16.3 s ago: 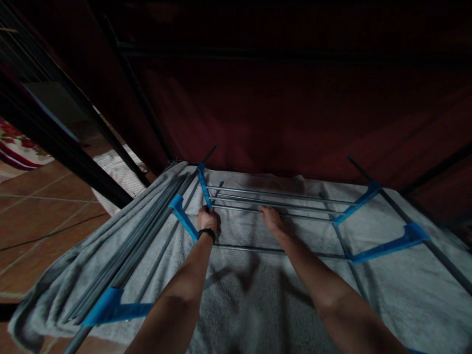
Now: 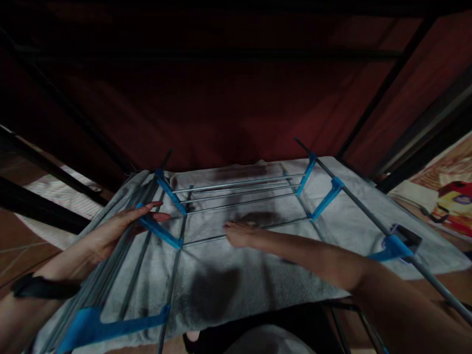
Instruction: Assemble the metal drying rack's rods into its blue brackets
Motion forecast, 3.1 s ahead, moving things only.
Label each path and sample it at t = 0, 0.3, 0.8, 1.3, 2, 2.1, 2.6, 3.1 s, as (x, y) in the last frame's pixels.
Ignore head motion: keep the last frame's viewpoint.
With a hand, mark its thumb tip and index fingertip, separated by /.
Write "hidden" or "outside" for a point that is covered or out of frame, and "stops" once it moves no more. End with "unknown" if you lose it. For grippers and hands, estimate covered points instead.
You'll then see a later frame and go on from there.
thin metal rod: hidden (246, 231) (252, 228) stops

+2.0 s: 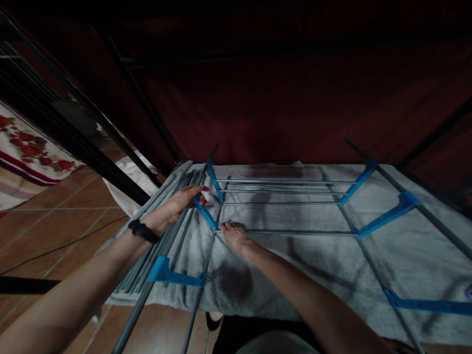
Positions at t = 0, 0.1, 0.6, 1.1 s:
right hand: (228, 234)/(220, 230) (226, 233)/(218, 231) (220, 231)/(218, 230) (220, 229)/(219, 231)

